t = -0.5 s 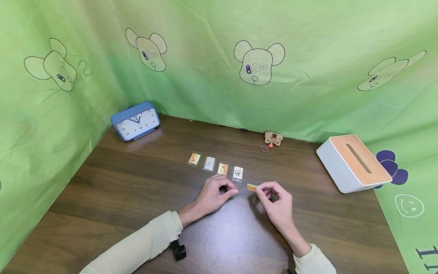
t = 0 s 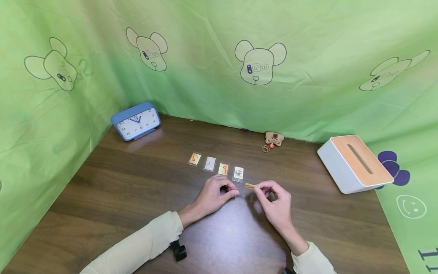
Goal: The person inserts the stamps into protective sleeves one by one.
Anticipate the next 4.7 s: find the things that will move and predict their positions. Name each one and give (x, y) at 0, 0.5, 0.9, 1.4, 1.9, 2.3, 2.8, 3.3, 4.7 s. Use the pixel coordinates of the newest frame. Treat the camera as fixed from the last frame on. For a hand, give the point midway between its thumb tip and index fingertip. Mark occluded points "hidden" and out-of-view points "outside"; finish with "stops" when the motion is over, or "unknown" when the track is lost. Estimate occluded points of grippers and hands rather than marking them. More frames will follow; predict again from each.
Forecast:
orange and yellow stamp in clear sleeve: (250, 186) (249, 186) (247, 189) (245, 191) (243, 189) (243, 187) (242, 188) (239, 191) (250, 191)
right hand: (260, 190) (259, 191) (257, 192) (254, 193) (252, 189) (253, 190) (252, 192) (248, 195) (258, 188)

